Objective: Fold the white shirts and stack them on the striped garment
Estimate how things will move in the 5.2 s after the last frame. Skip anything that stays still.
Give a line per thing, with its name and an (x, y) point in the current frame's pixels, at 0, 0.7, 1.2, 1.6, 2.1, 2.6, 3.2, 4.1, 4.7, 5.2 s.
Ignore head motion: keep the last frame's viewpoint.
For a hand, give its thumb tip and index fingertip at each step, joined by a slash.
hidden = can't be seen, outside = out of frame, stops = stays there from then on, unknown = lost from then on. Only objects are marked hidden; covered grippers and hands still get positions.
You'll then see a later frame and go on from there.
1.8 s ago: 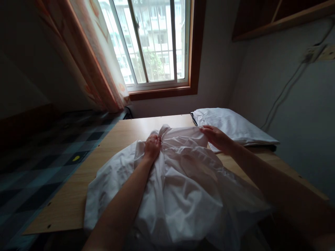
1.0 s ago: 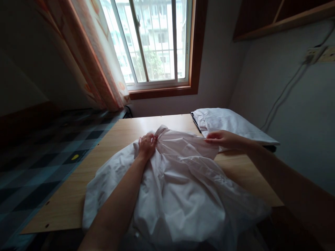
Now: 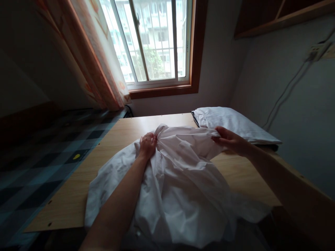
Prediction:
left hand: (154, 136)/(155, 138) (154, 137)/(155, 139) (152, 137)/(153, 138) (158, 133)/(159, 135) (167, 141)/(167, 140) (166, 141)/(166, 138) (166, 143)/(166, 140) (163, 144)/(160, 145) (167, 139)/(166, 140) (167, 143)/(170, 140)
right hand: (212, 139)/(212, 137) (244, 159)/(236, 158) (289, 175)/(292, 174) unknown

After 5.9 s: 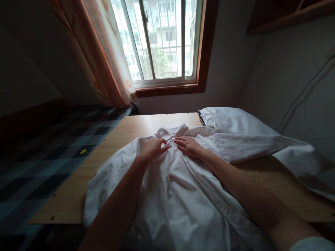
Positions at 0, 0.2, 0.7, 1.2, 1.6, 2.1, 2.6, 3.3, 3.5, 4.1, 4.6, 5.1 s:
white button-up shirt: (180, 184) (181, 185) (181, 185) (182, 185) (183, 185) (183, 185) (181, 185) (178, 185) (179, 185) (179, 187) (180, 192) (180, 192)
left hand: (170, 147)/(166, 144) (176, 152)/(171, 144) (160, 160)/(158, 159) (160, 171)/(159, 170) (173, 163)/(173, 166) (176, 158)/(176, 158) unknown
right hand: (177, 146)/(173, 141) (178, 146)/(173, 141) (179, 145)/(174, 140) (179, 145)/(174, 140) (179, 145)/(174, 140) (181, 144)/(174, 139) (180, 146)/(174, 143) (179, 147)/(173, 145) (179, 147)/(174, 146) (177, 157)/(172, 150) (182, 150)/(179, 146) (182, 147)/(181, 149)

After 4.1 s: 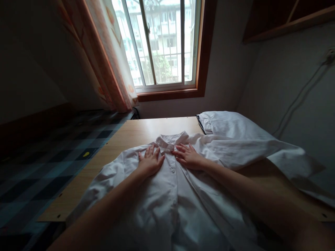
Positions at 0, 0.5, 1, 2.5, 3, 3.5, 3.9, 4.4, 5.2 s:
left hand: (163, 156)/(159, 149) (161, 153)/(162, 148) (156, 148)/(156, 147) (161, 137)/(160, 141) (161, 136)/(158, 147) (157, 142)/(156, 147) (168, 143)/(169, 141) (172, 147)/(170, 149) (174, 145)/(171, 147)
right hand: (176, 160)/(172, 154) (181, 153)/(179, 150) (181, 150)/(181, 152) (179, 152)/(179, 153) (176, 158)/(176, 158) (177, 155)/(177, 156) (180, 150)/(177, 152) (189, 148)/(189, 139) (207, 138)/(207, 137)

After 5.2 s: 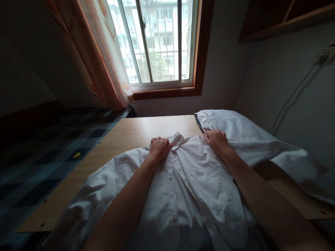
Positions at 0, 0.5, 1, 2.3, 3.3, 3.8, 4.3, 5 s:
white button-up shirt: (176, 192) (176, 191) (178, 193) (177, 193) (178, 193) (176, 193) (175, 192) (180, 199)
left hand: (172, 144)/(168, 146) (171, 144)/(168, 146) (176, 146)/(182, 139) (180, 149)/(180, 142) (177, 146)/(179, 144) (177, 146)/(179, 144) (183, 158)/(180, 144) (185, 169)/(184, 149)
right hand: (206, 136)/(205, 136) (209, 130)/(215, 134) (204, 135)/(200, 136) (187, 149)/(184, 142) (184, 185)/(188, 181) (169, 192)/(178, 195) (185, 153)/(184, 145) (190, 162)/(190, 150)

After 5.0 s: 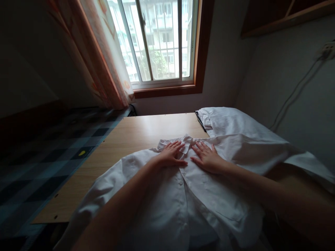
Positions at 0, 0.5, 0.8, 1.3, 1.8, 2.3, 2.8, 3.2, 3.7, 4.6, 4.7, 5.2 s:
left hand: (187, 164)/(186, 145) (176, 146)/(180, 141) (172, 150)/(176, 147) (171, 149)/(171, 150) (173, 148)/(173, 149) (177, 148)/(173, 149) (175, 148)/(174, 148) (175, 147)/(173, 147) (175, 147)/(174, 145) (171, 148)/(167, 145) (172, 151)/(168, 145) (171, 150)/(166, 142)
right hand: (192, 158)/(192, 147) (181, 148)/(177, 145) (181, 150)/(176, 148) (181, 148)/(179, 148) (184, 141)/(182, 140) (181, 146)/(178, 145) (180, 159)/(179, 153) (188, 174)/(189, 174) (181, 152)/(178, 144) (182, 148)/(184, 139) stops

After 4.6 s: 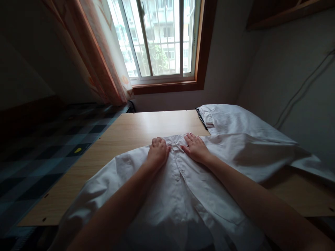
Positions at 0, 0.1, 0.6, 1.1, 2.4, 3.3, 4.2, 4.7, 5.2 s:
left hand: (169, 147)/(166, 144) (171, 149)/(167, 144) (170, 149)/(165, 140) (170, 145)/(168, 139) (173, 152)/(177, 147) (173, 150)/(174, 150) stops
right hand: (182, 146)/(184, 137) (182, 146)/(184, 137) (181, 146)/(182, 136) (178, 153)/(174, 147) (178, 144)/(182, 148) (186, 148)/(182, 148) (184, 146)/(179, 145) (178, 150)/(176, 150) (178, 148)/(175, 149)

